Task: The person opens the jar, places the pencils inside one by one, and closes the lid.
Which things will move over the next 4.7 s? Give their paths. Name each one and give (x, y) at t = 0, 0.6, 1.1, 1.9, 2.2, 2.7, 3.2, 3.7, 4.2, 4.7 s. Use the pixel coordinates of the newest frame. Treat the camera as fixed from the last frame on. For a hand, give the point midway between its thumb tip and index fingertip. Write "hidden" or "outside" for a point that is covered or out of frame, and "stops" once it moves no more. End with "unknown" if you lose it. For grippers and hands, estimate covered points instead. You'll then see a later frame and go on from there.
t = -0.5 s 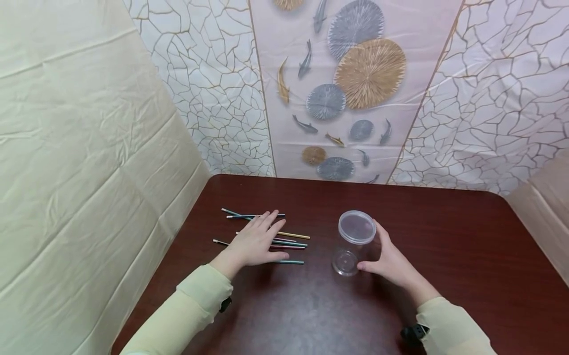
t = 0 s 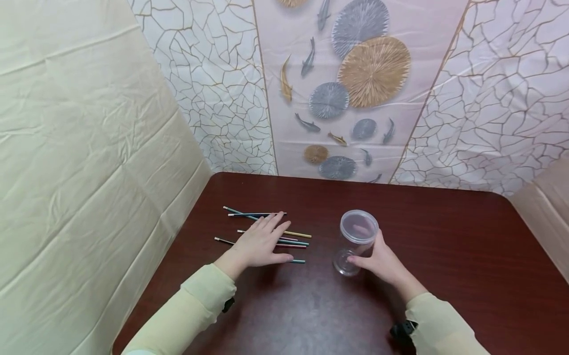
clear plastic jar: (353, 248) (352, 248) (351, 250) (343, 254) (339, 256) (335, 258) stops
round translucent jar lid: (359, 226) (358, 227) (357, 228) (349, 233) (345, 235) (339, 238) stops
left hand: (297, 238) (303, 243) (316, 242) (335, 243) (342, 244) (341, 246) (342, 247) stops
right hand: (362, 239) (358, 241) (357, 244) (349, 248) (347, 250) (344, 254) (340, 255) (347, 234) (338, 230) (334, 238)

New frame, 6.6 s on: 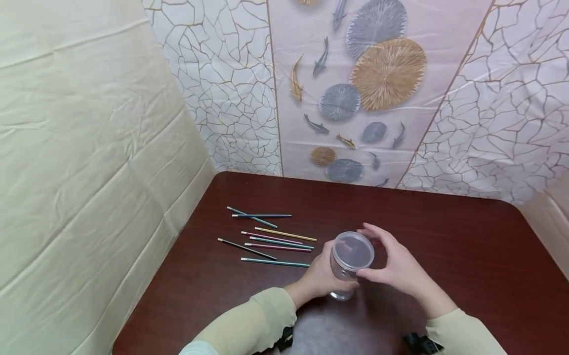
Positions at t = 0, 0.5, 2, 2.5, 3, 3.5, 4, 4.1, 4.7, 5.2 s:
round translucent jar lid: (354, 249) (355, 252) (353, 249) (356, 247) (374, 237) (398, 246) (403, 257) (404, 259) (403, 265) (402, 271)
right hand: (364, 246) (361, 243) (348, 244) (359, 245) (379, 236) (402, 245) (407, 255) (407, 256) (407, 264) (404, 270)

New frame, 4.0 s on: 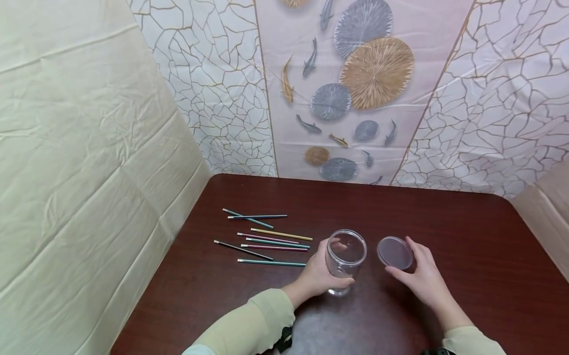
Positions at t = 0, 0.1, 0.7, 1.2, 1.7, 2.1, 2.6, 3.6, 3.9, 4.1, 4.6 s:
round translucent jar lid: (395, 252) (396, 255) (396, 261) (395, 268) stops
right hand: (400, 251) (401, 253) (401, 260) (398, 266) (397, 266) (399, 263) (396, 252) (368, 254) (361, 253) (355, 251) (349, 250)

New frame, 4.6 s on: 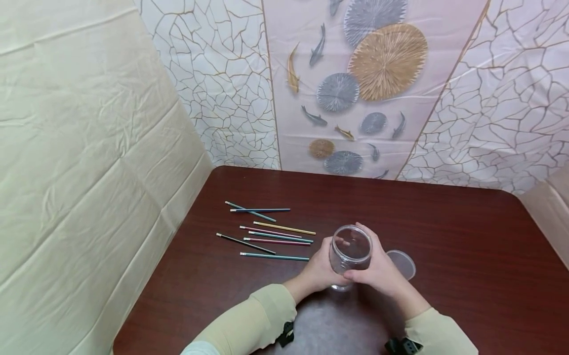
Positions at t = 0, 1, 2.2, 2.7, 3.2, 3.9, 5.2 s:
left hand: (353, 258) (352, 259) (300, 221) (284, 216) (269, 205) (270, 207) (270, 215)

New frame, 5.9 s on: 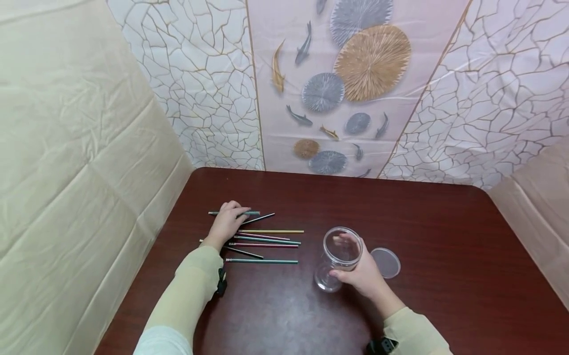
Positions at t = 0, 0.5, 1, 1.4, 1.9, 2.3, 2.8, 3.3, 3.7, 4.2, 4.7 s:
teal green pencil: (234, 212) (260, 195) (278, 193) (289, 190) (313, 207) (322, 221) (324, 231) (324, 232) (326, 238) (333, 253) (333, 253)
left hand: (256, 211) (276, 191) (285, 180) (293, 175) (318, 192) (330, 208) (333, 216) (324, 212) (329, 215) (331, 218) (316, 209)

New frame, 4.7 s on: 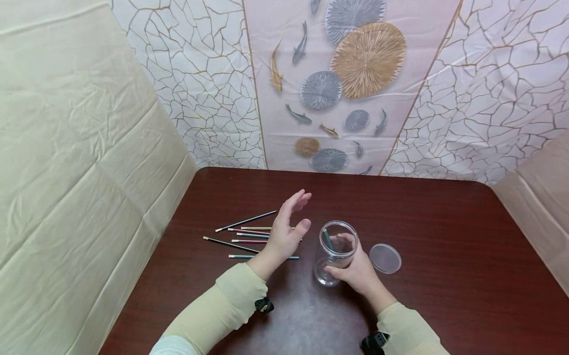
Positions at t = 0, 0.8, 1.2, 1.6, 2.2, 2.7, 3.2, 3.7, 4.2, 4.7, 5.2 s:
left hand: (312, 204) (307, 209) (296, 208) (289, 210) (280, 209) (272, 207) (265, 208) (266, 210) (269, 212) stops

